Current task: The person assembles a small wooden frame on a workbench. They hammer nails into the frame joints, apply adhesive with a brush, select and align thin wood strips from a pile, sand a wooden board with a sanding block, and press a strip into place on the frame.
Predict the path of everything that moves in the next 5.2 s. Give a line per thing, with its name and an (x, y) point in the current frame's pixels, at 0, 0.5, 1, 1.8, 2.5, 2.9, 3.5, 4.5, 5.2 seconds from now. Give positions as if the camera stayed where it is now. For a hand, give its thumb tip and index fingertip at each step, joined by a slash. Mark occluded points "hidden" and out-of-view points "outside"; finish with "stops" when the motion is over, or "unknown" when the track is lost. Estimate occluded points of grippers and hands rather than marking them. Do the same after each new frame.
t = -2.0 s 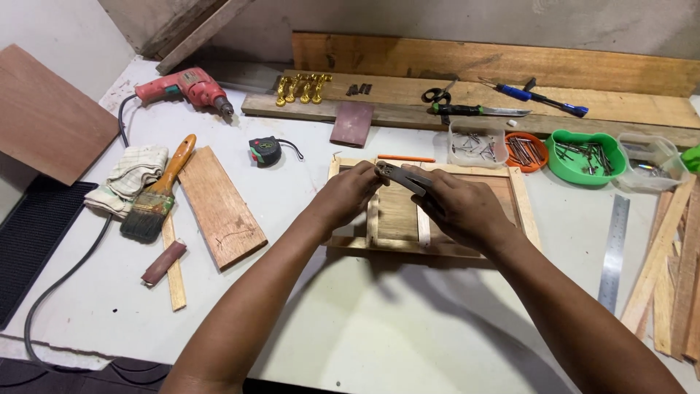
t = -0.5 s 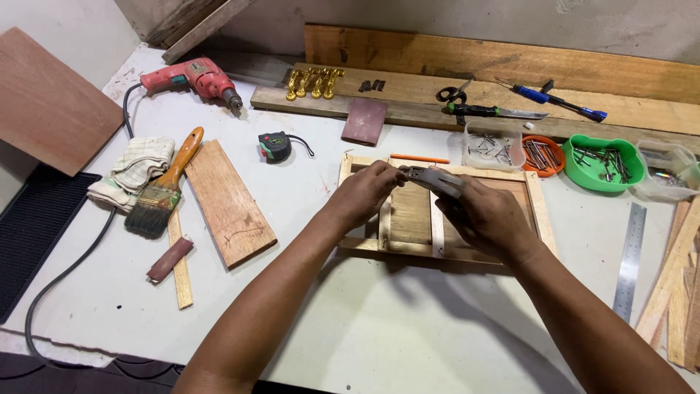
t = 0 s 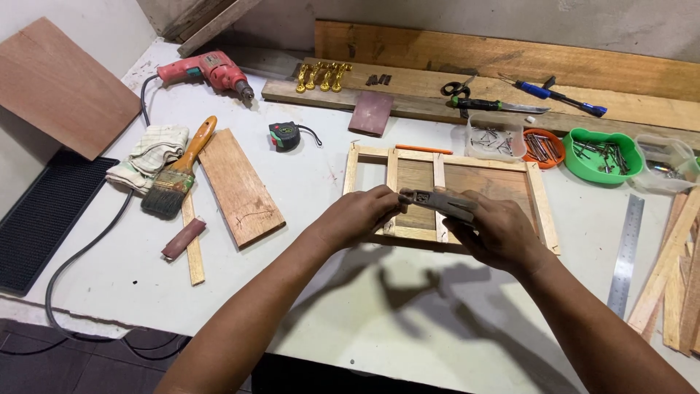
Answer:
claw hammer with black handle: (451, 208) (454, 239) (451, 241) (433, 216) (374, 208) (432, 203) (433, 198) (153, 276) (132, 274)
left hand: (394, 217)/(402, 207) (394, 226)/(403, 215) (394, 226)/(405, 215) (391, 215)/(392, 200) (352, 195)/(346, 175) (414, 185)/(405, 177) (410, 176)/(398, 165) (106, 268)/(99, 261) (301, 202)/(299, 182)
right hand: (446, 224)/(441, 194) (448, 245)/(433, 217) (449, 240)/(433, 219) (431, 231)/(427, 194) (355, 186)/(356, 169) (417, 181)/(420, 163) (414, 175)/(419, 157) (138, 275)/(144, 255) (310, 209)/(306, 191)

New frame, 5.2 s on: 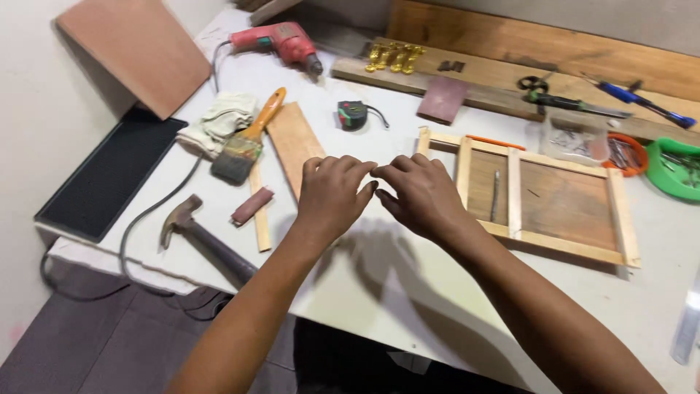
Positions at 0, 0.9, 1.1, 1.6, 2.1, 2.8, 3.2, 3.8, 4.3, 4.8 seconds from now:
paintbrush with orange handle: (247, 139) (247, 139) (247, 139) (247, 139) (247, 139) (247, 139) (247, 126) (247, 128) (376, 114) (560, 157)
thin dark metal nail punch: (495, 196) (458, 162) (449, 153) (395, 108) (392, 111) (404, 115) stops
left hand: (372, 187)/(373, 166) (483, 196)/(463, 191) (443, 161)/(430, 156) (383, 107)/(382, 109) (387, 116)/(385, 110) (289, 168)/(280, 156) (256, 159)/(245, 146) (238, 150)/(219, 139) (325, 135)/(323, 133) (477, 219)/(490, 159)
right hand: (381, 195)/(379, 176) (491, 191)/(485, 177) (460, 154)/(455, 149) (403, 116)/(403, 110) (404, 111)/(404, 110) (296, 166)/(296, 156) (260, 157)/(262, 147) (248, 141)/(250, 124) (373, 125)/(390, 113) (548, 173)/(558, 151)

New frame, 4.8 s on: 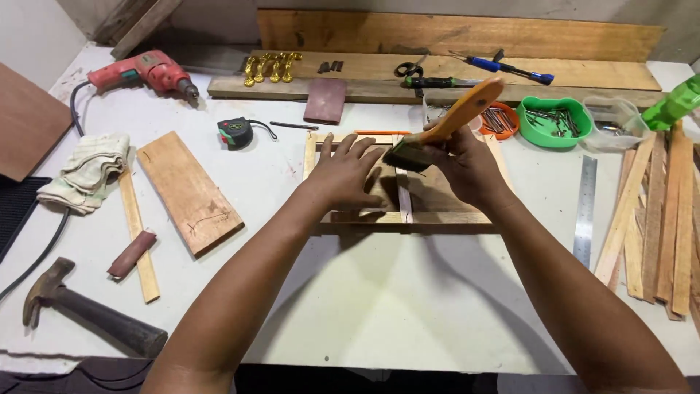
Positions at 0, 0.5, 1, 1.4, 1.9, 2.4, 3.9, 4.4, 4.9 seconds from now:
paintbrush with orange handle: (435, 134) (418, 163) (412, 121) (427, 156) (415, 120) (437, 149) (419, 134) (427, 131) (425, 144)
left hand: (381, 208)/(381, 148) (389, 211)/(378, 142) (396, 220)/(373, 143) (393, 215)/(372, 144) (397, 217)/(373, 144) stops
right hand: (427, 151)/(430, 129) (425, 178)/(413, 167) (414, 133)/(414, 120) (426, 167)/(419, 157) (414, 132)/(412, 117) (433, 158)/(430, 151) (417, 147)/(413, 136) (425, 144)/(425, 133) (424, 157)/(418, 147)

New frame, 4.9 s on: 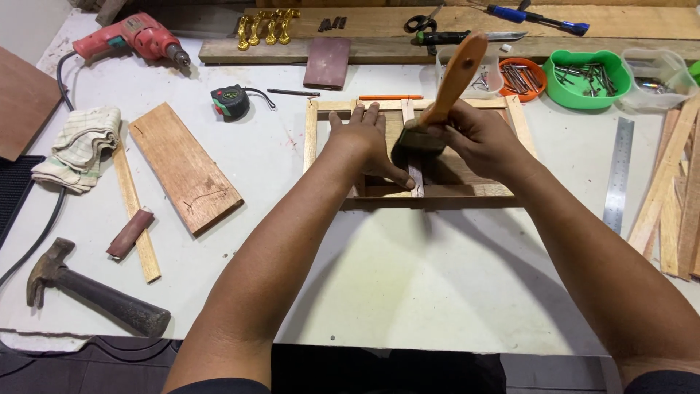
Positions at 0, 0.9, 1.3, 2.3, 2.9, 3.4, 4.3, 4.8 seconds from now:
paintbrush with orange handle: (434, 115) (422, 64) (396, 75) (388, 120) (409, 90) (389, 108) (380, 101) (394, 75)
left hand: (407, 193)/(380, 115) (394, 171)/(367, 109) (370, 171)/(339, 109) (342, 141)/(358, 119) (339, 139)/(357, 122) (329, 140)/(364, 120) (329, 137)/(353, 114) (353, 129)/(356, 113)
right hand: (433, 130)/(427, 119) (409, 81)/(407, 62) (384, 83)/(391, 82) (389, 136)/(379, 126) (395, 106)/(401, 96) (378, 126)/(378, 112) (377, 117)/(381, 102) (382, 85)/(379, 70)

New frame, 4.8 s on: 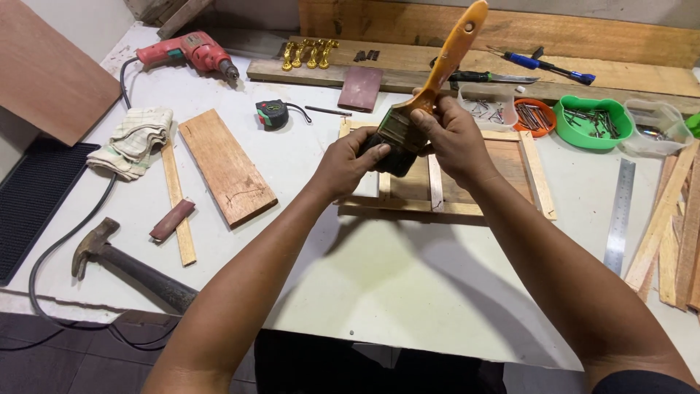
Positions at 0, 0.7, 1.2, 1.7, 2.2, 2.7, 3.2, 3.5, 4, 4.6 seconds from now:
paintbrush with orange handle: (422, 104) (248, 91) (245, 118) (251, 125) stops
left hand: (385, 147)/(388, 134) (244, 136)/(229, 116) (243, 143)/(222, 145) (252, 151)/(223, 142) (283, 157)/(266, 130) (410, 221)/(409, 186) (422, 213)/(418, 204) (424, 218)/(420, 203) (516, 226)/(514, 194) (678, 271)/(691, 245)
right hand: (417, 111)/(414, 98) (257, 114)/(253, 82) (254, 125)/(253, 104) (259, 137)/(256, 122) (293, 150)/(285, 132) (433, 192)/(432, 172) (443, 212)/(444, 198) (446, 217)/(449, 198) (516, 228)/(523, 201) (689, 273)/outside

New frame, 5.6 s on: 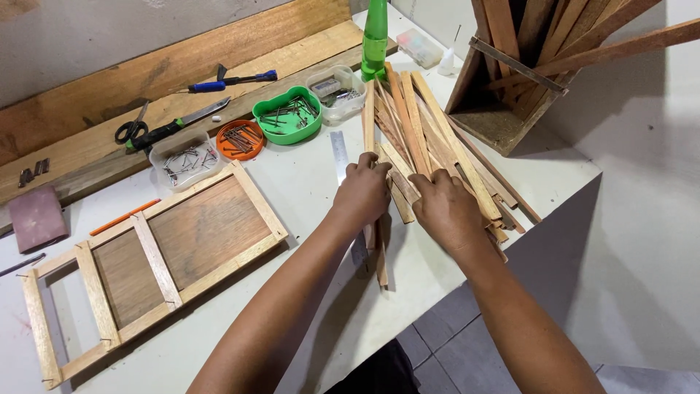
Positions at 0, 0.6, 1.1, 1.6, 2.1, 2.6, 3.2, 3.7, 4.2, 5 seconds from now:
short pale wood strip: (402, 170) (402, 173) (413, 170) (391, 187) (408, 222) stops
reddish-brown wood strip: hidden hidden hidden hidden (426, 145) (414, 157) (408, 156) (395, 162) (413, 165) (410, 168)
left hand: (384, 188)/(388, 164) (390, 193)/(380, 178) (403, 155)/(385, 127) (389, 168)/(375, 136) (395, 176)/(385, 159) (408, 150)/(409, 144) (401, 149)/(407, 144) (394, 153)/(391, 142) (409, 165)/(408, 153) (405, 165)/(398, 153)
right hand: (421, 201)/(416, 177) (406, 198)/(427, 186) (417, 159)/(410, 168) (410, 184)/(418, 177) (423, 170)/(433, 172) (419, 158)/(411, 159) (413, 164)/(411, 157) (424, 161)/(417, 157) (418, 162)/(418, 162) (409, 171)/(412, 153)

